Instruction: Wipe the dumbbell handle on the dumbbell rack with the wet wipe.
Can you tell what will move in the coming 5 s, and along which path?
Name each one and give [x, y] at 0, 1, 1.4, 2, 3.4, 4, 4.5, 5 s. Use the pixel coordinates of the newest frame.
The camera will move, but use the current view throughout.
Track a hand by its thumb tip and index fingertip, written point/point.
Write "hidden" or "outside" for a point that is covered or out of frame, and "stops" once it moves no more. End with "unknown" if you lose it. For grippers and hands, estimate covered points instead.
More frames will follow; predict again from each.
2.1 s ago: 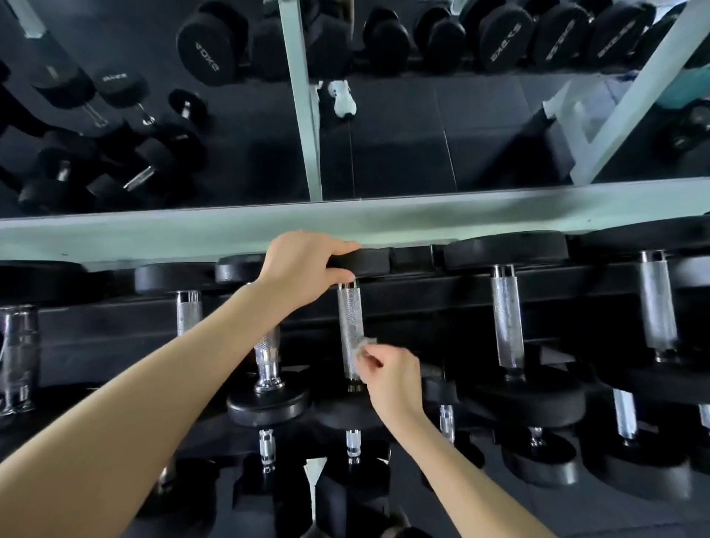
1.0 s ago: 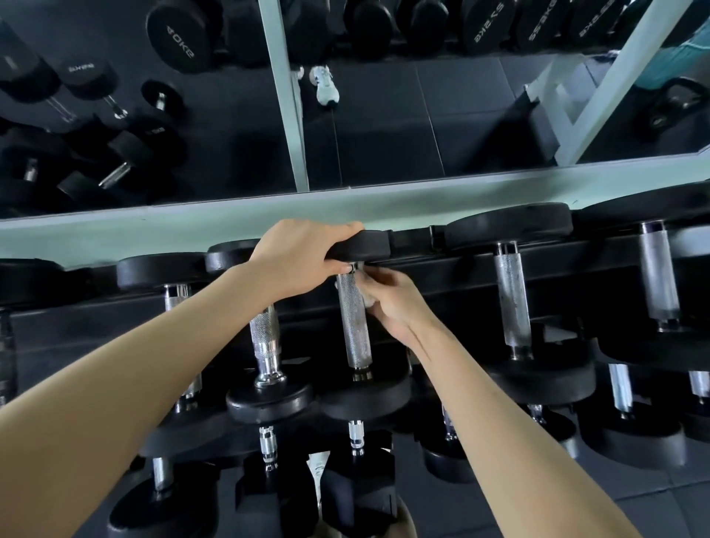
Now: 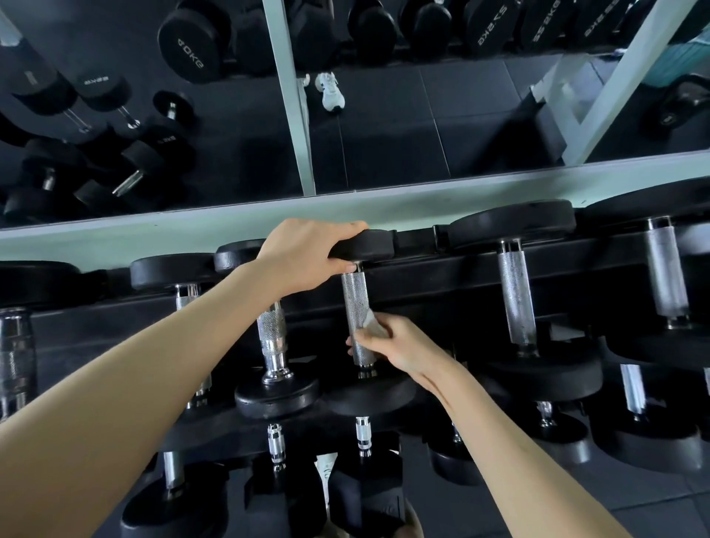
white wet wipe: [374, 326] [337, 296] [350, 322] [353, 337] [349, 312] [356, 341] [360, 318] [345, 305]
left hand: [356, 257]/[369, 214] [340, 250]/[358, 211] [338, 251]/[358, 215] [323, 305]/[336, 289] [252, 273]/[281, 240] [252, 273]/[281, 240] [309, 303]/[314, 279] [333, 289]/[348, 296]
right hand: [352, 331]/[349, 332] [350, 301]/[342, 289] [362, 320]/[349, 314] [373, 326]/[354, 331] [360, 329]/[360, 316] [375, 362]/[354, 353] [362, 324]/[369, 300] [396, 312]/[386, 313]

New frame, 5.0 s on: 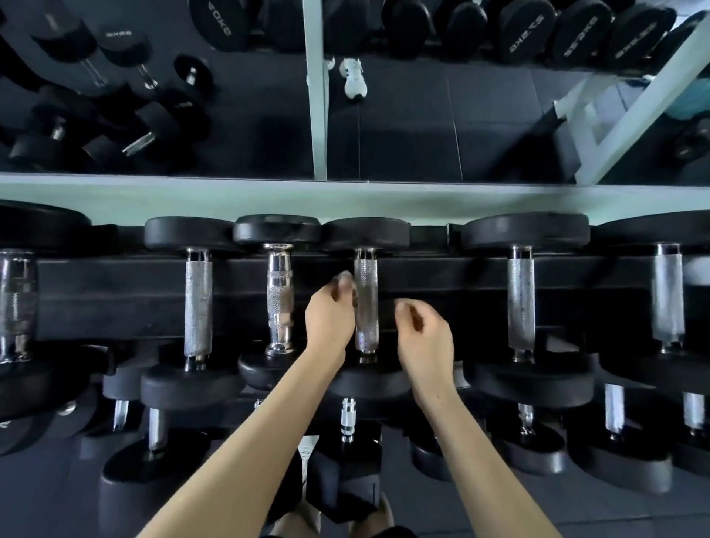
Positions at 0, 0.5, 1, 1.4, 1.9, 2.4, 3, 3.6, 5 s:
white wet wipe: [352, 291] [354, 277] [360, 273] [356, 313] [353, 315] [362, 332] [284, 340] [277, 281] [270, 279]
left hand: [343, 273]/[356, 282] [361, 260]/[356, 258] [362, 257]/[359, 255] [366, 296]/[355, 329] [370, 307]/[360, 324] [369, 344]/[342, 353] [301, 364]/[264, 343] [194, 271]/[210, 262] [270, 231]/[281, 209]
right hand: [402, 303]/[392, 304] [406, 302]/[381, 318] [399, 306]/[383, 329] [395, 308]/[382, 332] [395, 311]/[384, 334] [397, 311]/[380, 325] [292, 338]/[299, 330] [274, 296]/[273, 303] [276, 263]/[295, 252]

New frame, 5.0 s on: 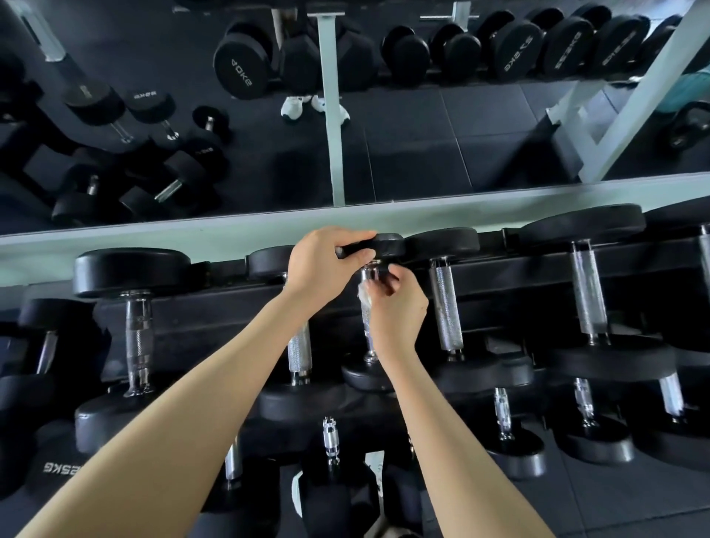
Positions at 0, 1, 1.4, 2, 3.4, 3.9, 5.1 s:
white wet wipe: [366, 293] [377, 314] [398, 308] hidden [384, 338] [371, 324] [372, 285]
left hand: [370, 249]/[375, 230] [377, 253]/[376, 229] [370, 250]/[377, 228] [371, 250]/[377, 228] [371, 249]/[378, 228] [352, 318]/[359, 306] [365, 267]/[365, 272]
right hand: [372, 278]/[383, 266] [368, 311]/[397, 311] [411, 318]/[390, 319] [378, 289]/[371, 268] [382, 347]/[396, 348] [377, 330]/[375, 316] [399, 303]/[372, 304]

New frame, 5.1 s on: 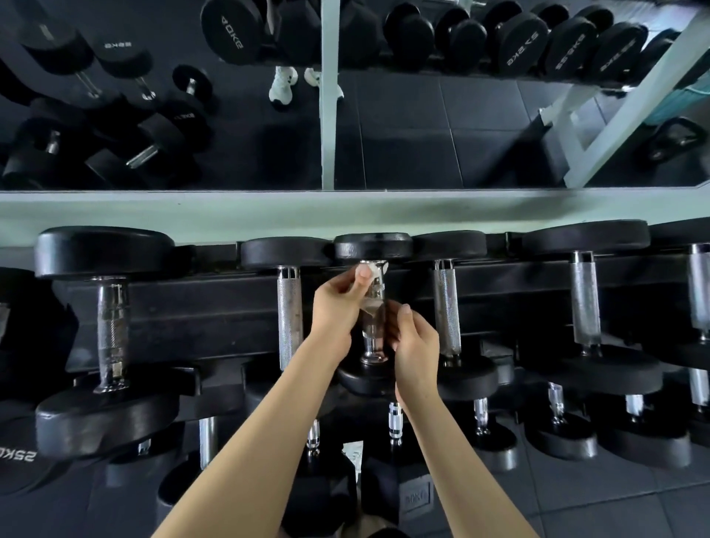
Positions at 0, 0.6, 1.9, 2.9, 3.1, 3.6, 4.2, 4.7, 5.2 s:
white wet wipe: [374, 284] [370, 299] [332, 363] [287, 318] [285, 334] [286, 339] [290, 321] [281, 326] [284, 318]
left hand: [369, 265]/[367, 269] [377, 272]/[374, 283] [342, 322]/[358, 342] [266, 232]/[266, 213] [280, 254]/[284, 224] [280, 252]/[283, 227] [280, 252]/[282, 227] [227, 283]/[237, 277] [277, 308]/[285, 314]
right hand: [402, 306]/[375, 305] [402, 309]/[378, 308] [322, 356]/[327, 328] [290, 303]/[303, 296] [290, 317]/[293, 320] [287, 327]/[289, 338] [289, 327]/[301, 345] [283, 327]/[299, 346] [301, 308]/[305, 301]

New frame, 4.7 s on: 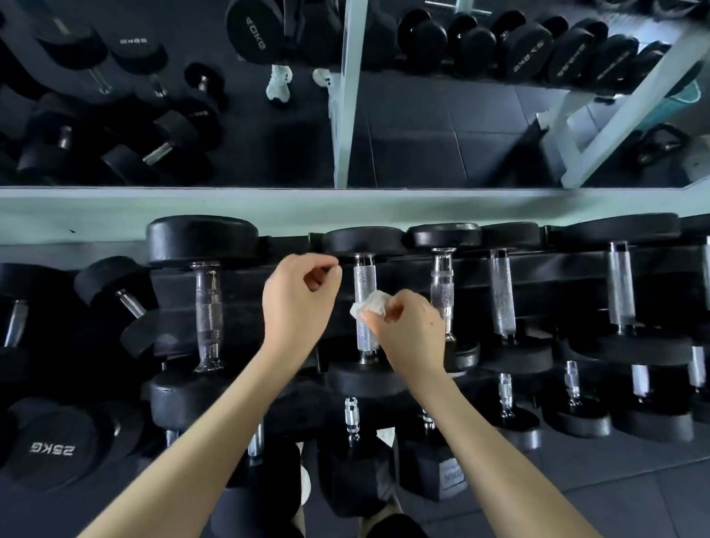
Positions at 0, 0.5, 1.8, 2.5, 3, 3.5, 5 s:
white wet wipe: [371, 307] [364, 301] [369, 316] [372, 298] [372, 301] [369, 326] [353, 335]
left hand: [332, 266]/[339, 261] [361, 292]/[361, 298] [371, 315]/[361, 338] [372, 273]/[369, 283] [375, 279]/[363, 299] [381, 336]/[362, 349] [364, 345]/[350, 350]
right hand: [369, 308]/[391, 324] [380, 292]/[381, 286] [410, 307]/[400, 296] [412, 312]/[410, 297] [441, 319]/[448, 301] stops

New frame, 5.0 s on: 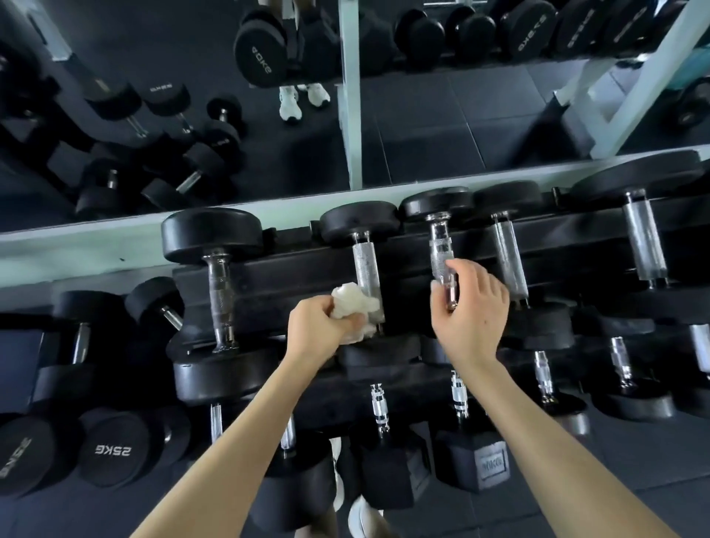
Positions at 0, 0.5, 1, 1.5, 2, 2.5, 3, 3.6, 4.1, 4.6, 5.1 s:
white wet wipe: [354, 308] [295, 314] [204, 310] [223, 279] [221, 292] [217, 297] [205, 286] [196, 290] [203, 291] [218, 290] [218, 276]
left hand: [365, 317]/[351, 322] [286, 322]/[284, 302] [193, 322]/[214, 290] [203, 232]/[202, 201] [208, 229]/[208, 200] [209, 229]/[210, 201] [208, 228]/[211, 199] [206, 230]/[210, 200] [195, 293]/[200, 285] [208, 279]/[215, 290] [213, 261]/[227, 269]
right hand: [437, 282]/[446, 263] [317, 287]/[306, 285] [191, 297]/[201, 279] [220, 267]/[216, 283] [219, 285]/[225, 305] [204, 286]/[215, 298] [199, 282]/[209, 283] [203, 310]/[187, 292] [197, 302]/[192, 298] [221, 285]/[227, 280] [220, 277]/[226, 267]

